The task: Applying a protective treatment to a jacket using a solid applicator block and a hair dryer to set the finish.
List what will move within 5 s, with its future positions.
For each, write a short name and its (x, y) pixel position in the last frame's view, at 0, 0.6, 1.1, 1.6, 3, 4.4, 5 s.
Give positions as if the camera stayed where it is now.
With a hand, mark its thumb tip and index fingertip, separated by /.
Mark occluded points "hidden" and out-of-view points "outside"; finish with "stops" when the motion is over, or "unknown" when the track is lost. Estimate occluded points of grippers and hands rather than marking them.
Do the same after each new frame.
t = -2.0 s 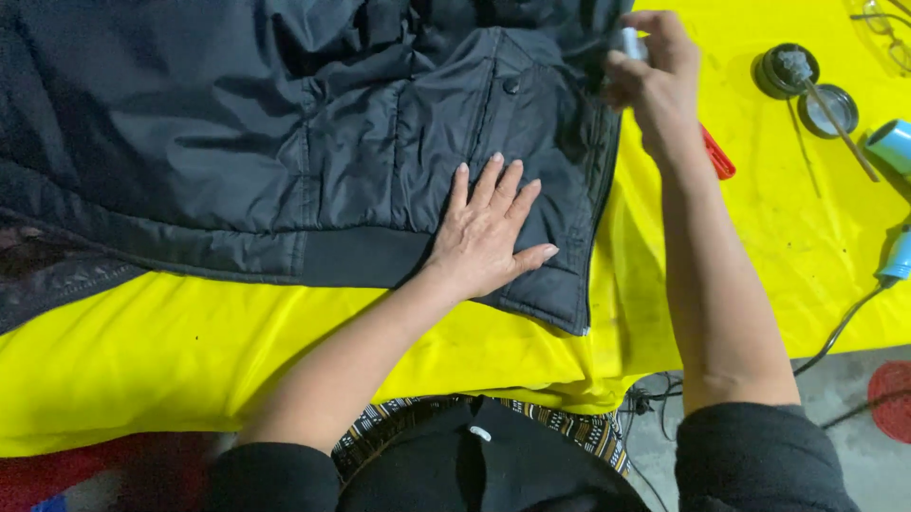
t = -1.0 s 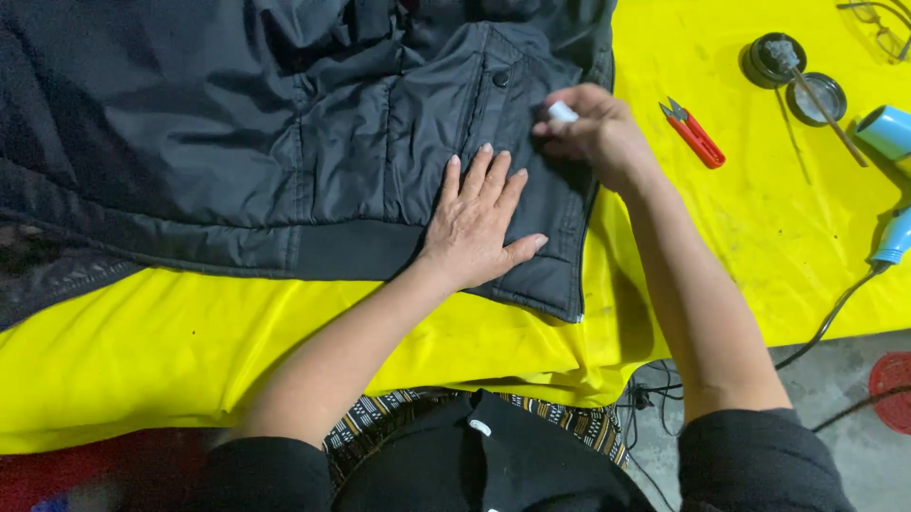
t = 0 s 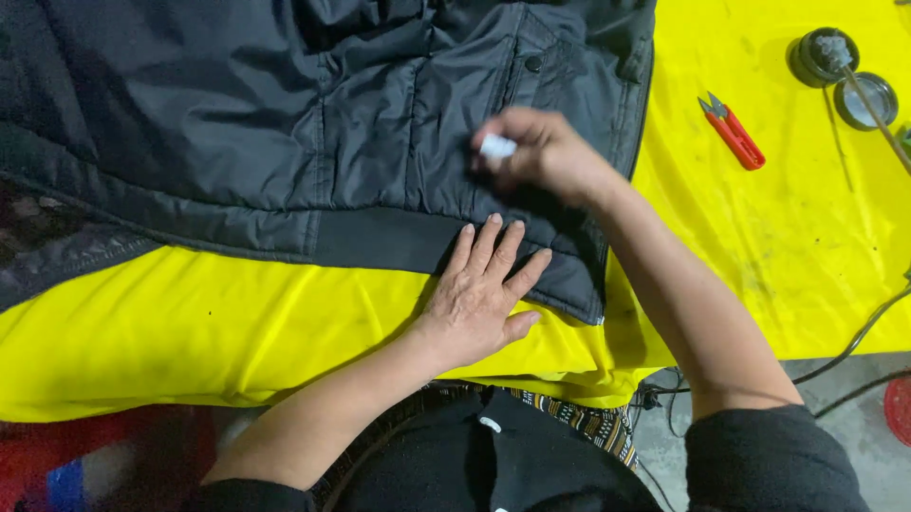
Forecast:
small clear spray bottle with white top: (497, 149) (554, 122) (596, 168) (570, 178) (474, 62) (440, 138) (424, 81)
left hand: (534, 317)/(548, 253) (538, 316)/(547, 253) (535, 315)/(557, 262) (531, 304)/(551, 262) (531, 296)/(542, 273) (442, 285)/(452, 211) (450, 287)/(461, 219)
right hand: (493, 168)/(475, 141) (544, 145)/(533, 121) (580, 189)/(572, 164) (568, 195)/(551, 175) (465, 88)/(449, 71) (432, 148)/(417, 126) (415, 109)/(401, 75)

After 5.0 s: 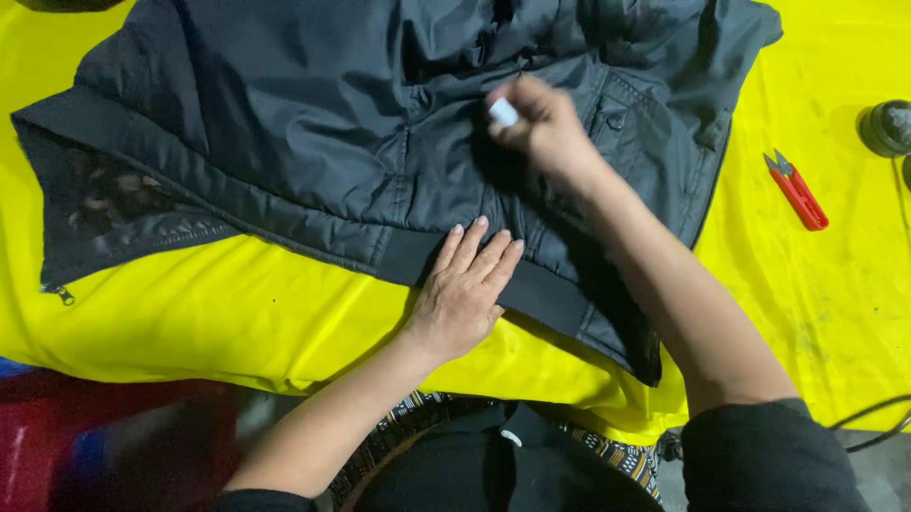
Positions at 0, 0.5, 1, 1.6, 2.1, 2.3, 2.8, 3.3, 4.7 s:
small clear spray bottle with white top: (503, 114) (544, 125) (640, 138) (652, 142) (634, 149) (636, 148) (640, 145) (532, 164) (486, 57)
left hand: (499, 307)/(521, 246) (504, 304)/(533, 252) (427, 283)/(455, 229) (405, 314)/(423, 272) (488, 90)/(523, 58) (490, 79)/(508, 28) (472, 192)/(467, 118) (433, 209)/(398, 140) (435, 215)/(393, 141)
right hand: (489, 138)/(482, 106) (533, 144)/(532, 116) (618, 148)/(629, 118) (635, 144)/(645, 115) (629, 161)/(626, 135) (633, 163)/(626, 137) (631, 157)/(631, 133) (522, 181)/(516, 158) (473, 73)/(465, 41)

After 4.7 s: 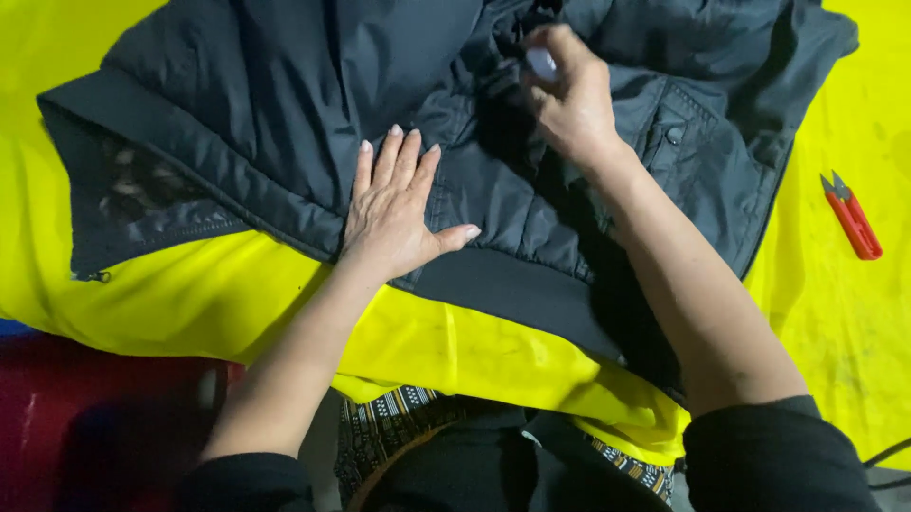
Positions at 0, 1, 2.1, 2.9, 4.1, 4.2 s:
small clear spray bottle with white top: (541, 65) (507, 120) (488, 199) (570, 103) outside outside
left hand: (474, 227)/(434, 147) (443, 194)/(425, 127) (410, 171)/(385, 112) (469, 226)/(447, 153) (459, 213)/(449, 153) (459, 212)/(449, 152)
right hand: (525, 81)/(522, 48) (491, 132)/(491, 111) (462, 209)/(453, 194) (538, 108)/(539, 81) outside outside

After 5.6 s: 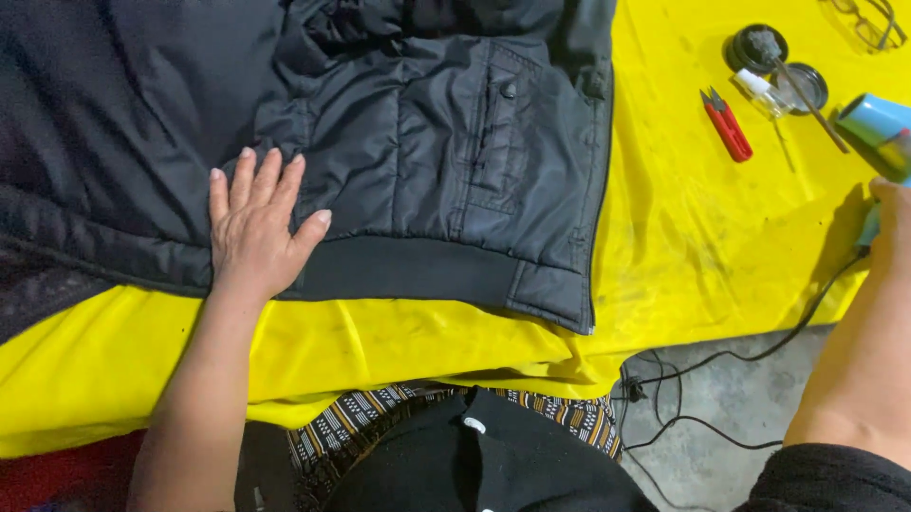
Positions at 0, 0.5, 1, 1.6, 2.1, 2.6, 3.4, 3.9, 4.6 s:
blue hair dryer: hidden hidden hidden (565, 78) (605, 8) (580, 37) (744, 53) (616, 133) (578, 47)
left hand: (330, 214)/(297, 161) (333, 215)/(301, 161) (339, 211)/(308, 156) (428, 181)/(411, 109) (441, 113)/(377, 46) (491, 200)/(485, 143) (495, 172)/(489, 115) (505, 280)/(496, 231) (370, 207)/(335, 151)

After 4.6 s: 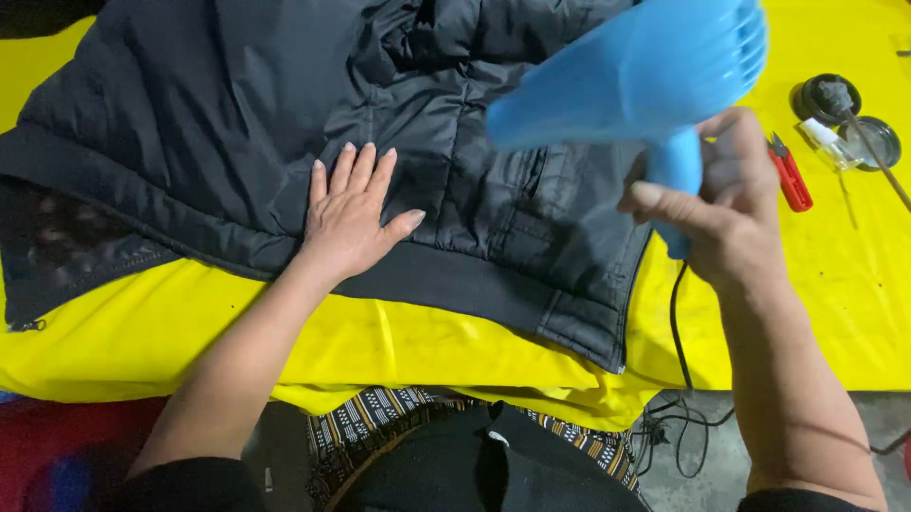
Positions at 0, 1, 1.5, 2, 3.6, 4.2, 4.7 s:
black padded jacket: (359, 156) (359, 156) (359, 156) (359, 156) (416, 189) (426, 183) (431, 179)
blue hair dryer: (648, 82) outside outside outside hidden hidden hidden
left hand: (418, 210)/(393, 153) (590, 336)/(622, 269) (556, 374)/(609, 296) (413, 295)/(436, 264) (408, 75)/(398, 33) (282, 22)/outside (251, 77)/(240, 87)
right hand: (647, 183)/(709, 128) outside unknown

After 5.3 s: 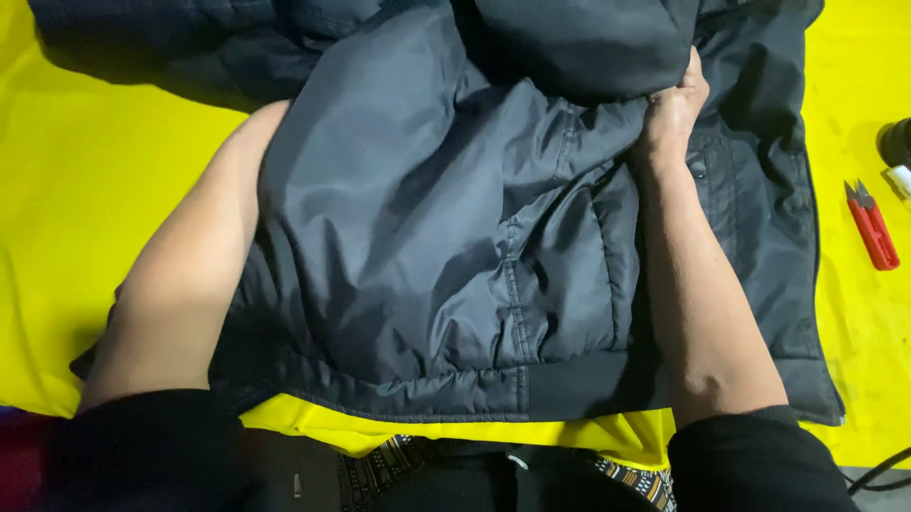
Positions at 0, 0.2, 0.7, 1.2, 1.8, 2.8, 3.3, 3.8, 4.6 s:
black padded jacket: (470, 213) (470, 209) (456, 204) (443, 210) (439, 220) (440, 240) (426, 236) stops
left hand: (266, 64)/(244, 72) (234, 119)/(211, 126) (187, 16)/(155, 32) (199, 11)/(140, 28) (446, 183)/(422, 111) (513, 153)/(484, 99) (539, 218)/(522, 150) (542, 218)/(526, 153) (523, 214)/(509, 144)
right hand: (653, 93)/(660, 73) (645, 91)/(655, 68) (656, 104)/(664, 63) (657, 106)/(666, 66) (629, 36)/(643, 3) (567, 216)/(571, 170) (578, 204)/(577, 186) (639, 105)/(652, 111) (538, 179)/(558, 123)

